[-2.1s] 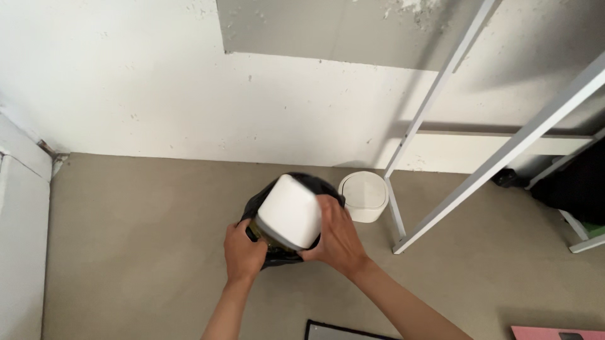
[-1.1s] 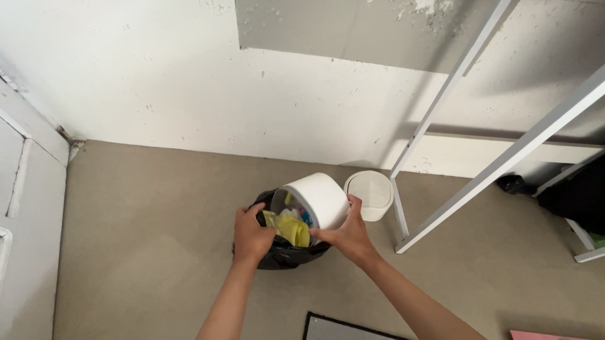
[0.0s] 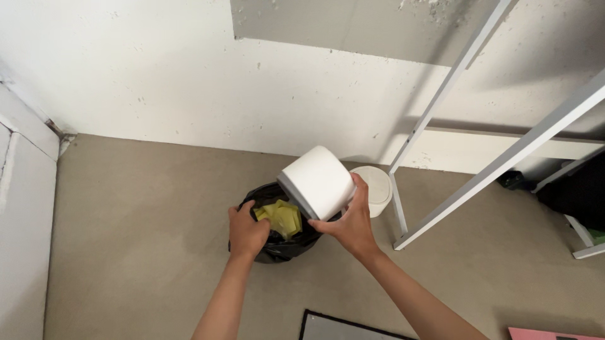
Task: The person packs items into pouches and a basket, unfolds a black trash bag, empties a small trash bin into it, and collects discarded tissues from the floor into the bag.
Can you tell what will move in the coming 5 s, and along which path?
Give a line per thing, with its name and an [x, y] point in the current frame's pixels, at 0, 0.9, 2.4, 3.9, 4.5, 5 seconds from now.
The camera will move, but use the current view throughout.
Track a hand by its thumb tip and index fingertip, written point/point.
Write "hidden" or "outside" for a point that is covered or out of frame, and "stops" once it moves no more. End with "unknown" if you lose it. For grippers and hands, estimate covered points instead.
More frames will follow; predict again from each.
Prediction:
small white trash bin: [317, 183] [314, 174] [289, 204] [279, 187] [265, 194] [283, 183]
black trash bag: [278, 229] [279, 231] [267, 245] [251, 252] [250, 256] [245, 258]
left hand: [265, 221]/[252, 201] [255, 215]/[244, 204] [243, 225]/[237, 201] [232, 242]/[223, 219] [229, 241]/[223, 220] [250, 200]/[248, 182]
right hand: [309, 222]/[351, 172] [307, 205]/[349, 168] [294, 246]/[314, 188] [285, 234]/[304, 191] [278, 239]/[293, 189] [300, 206]/[317, 175]

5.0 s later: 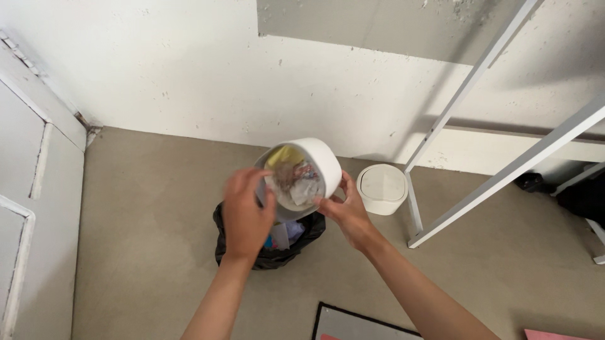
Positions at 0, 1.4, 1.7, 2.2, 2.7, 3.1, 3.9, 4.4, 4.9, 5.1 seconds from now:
small white trash bin: [300, 178] [295, 179] [302, 176] [304, 175] [310, 168] [281, 170] [301, 166] [264, 178] [290, 166] [296, 164]
wad of waste paper and yellow wrappers: hidden hidden hidden hidden hidden hidden [299, 168] [281, 182] [264, 195] [262, 198]
left hand: [269, 191]/[268, 173] [268, 234]/[274, 215] [265, 240]/[256, 241] [286, 227]/[288, 197] [273, 242]/[275, 217] [253, 220]/[251, 214] [257, 188]/[256, 163] [276, 180]/[268, 160] [260, 216]/[269, 210] [258, 223]/[265, 219]
right hand: [316, 200]/[333, 171] [302, 221]/[329, 158] [304, 216]/[334, 158] [305, 213]/[338, 159] [311, 204]/[349, 154] [291, 214]/[314, 150] [323, 182]/[336, 158] [280, 222]/[298, 153] [297, 209]/[325, 146] [300, 206]/[330, 144]

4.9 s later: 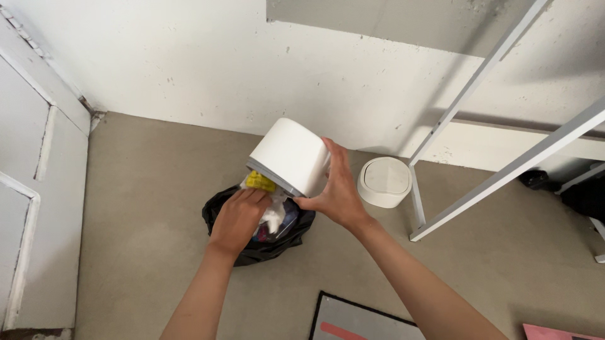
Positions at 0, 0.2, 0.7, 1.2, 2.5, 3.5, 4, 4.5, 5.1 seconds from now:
small white trash bin: [288, 158] [294, 156] [285, 159] [288, 154] [291, 149] [325, 147] [329, 172] [328, 172] [330, 144]
black trash bag: [261, 227] [261, 227] [261, 227] [261, 227] [261, 227] [261, 227] [261, 227] [261, 227] [247, 225]
wad of waste paper and yellow wrappers: [262, 187] [260, 191] [249, 200] stops
left hand: [258, 208]/[267, 202] [256, 216]/[263, 212] [248, 230]/[260, 214] [222, 213]/[233, 190] [272, 185]/[274, 176] [245, 186]/[242, 195] [296, 183]/[299, 178] [260, 175]/[261, 180] [208, 227]/[187, 236]
right hand: [295, 202]/[324, 137] [298, 199]/[329, 136] [291, 205]/[319, 138] [286, 201]/[321, 140] [295, 195]/[342, 130] [331, 168]/[359, 161] [346, 181]/[345, 189] [345, 183]/[342, 189] [289, 200]/[295, 199]

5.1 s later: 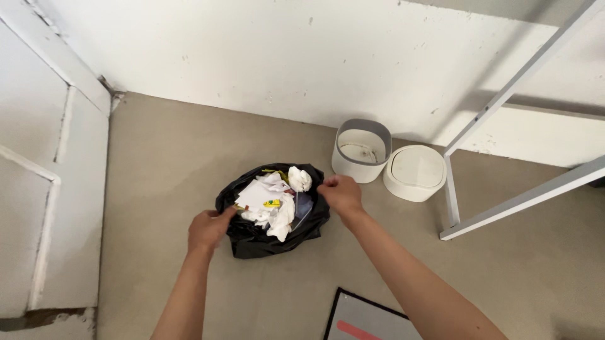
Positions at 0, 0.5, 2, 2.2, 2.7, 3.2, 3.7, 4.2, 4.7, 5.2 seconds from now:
black trash bag: [272, 212] [285, 202] [394, 190] stops
left hand: [234, 209]/[213, 215] [241, 192]/[222, 179] [381, 143]/[357, 107] [370, 144]/[373, 111] [415, 82]/[410, 114] outside unknown
right hand: [318, 188]/[324, 186] [357, 141]/[353, 144] [507, 119]/[511, 114] [456, 110]/[453, 131] [451, 64]/[440, 66] outside unknown

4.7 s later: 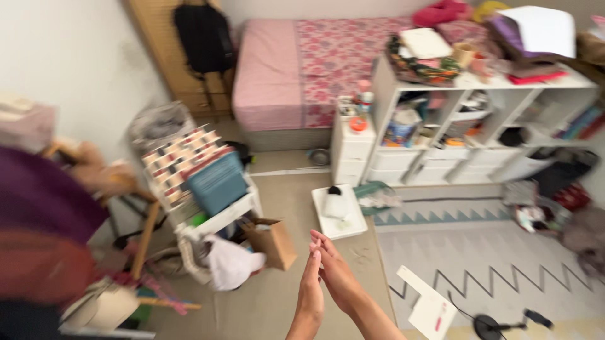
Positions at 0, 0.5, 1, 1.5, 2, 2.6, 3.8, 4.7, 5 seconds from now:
left hand: [313, 254]/[315, 241] [399, 263]/[398, 245] [353, 242]/[358, 247] [350, 243]/[349, 239] [251, 293]/[262, 283] outside outside outside outside
right hand: [315, 246]/[311, 234] [403, 241]/[388, 235] [359, 247]/[352, 242] [354, 248]/[353, 248] [268, 269]/[270, 277] outside outside outside outside

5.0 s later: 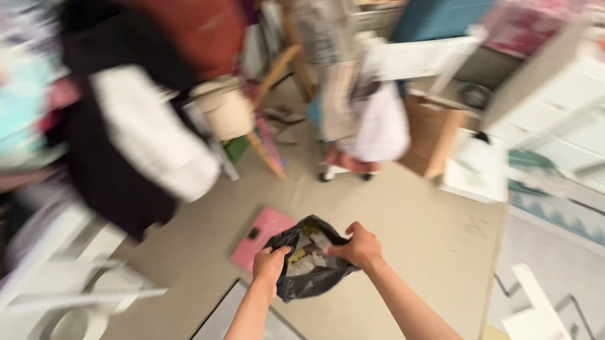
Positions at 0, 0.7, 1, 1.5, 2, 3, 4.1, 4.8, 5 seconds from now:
black trash bag: [309, 259] [476, 264] [487, 246] [474, 232] [465, 222] [445, 203] [436, 180] stops
crumpled white tissue: [88, 315] [88, 315] [88, 315] [88, 315] [232, 268] [488, 183] [529, 227] [521, 243] [499, 225]
thin string scraps: [475, 226] [475, 226] [475, 226] [475, 226] [475, 226] [475, 226] [475, 226] [511, 235] [495, 228]
left hand: [288, 248]/[284, 250] [418, 238]/[421, 242] [455, 213]/[460, 216] [454, 232]/[463, 207] [459, 227]/[472, 200] [448, 193]/[455, 164] [496, 230]/[500, 222] [490, 234]/[497, 227] [486, 233]/[489, 217]
right hand: [329, 253]/[350, 235] [547, 255]/[540, 255] [550, 264]/[539, 251] [508, 260]/[518, 234] [481, 232]/[477, 224] [485, 188]/[480, 176] [529, 232]/[531, 224] [489, 245]/[518, 239] [487, 236]/[498, 222]

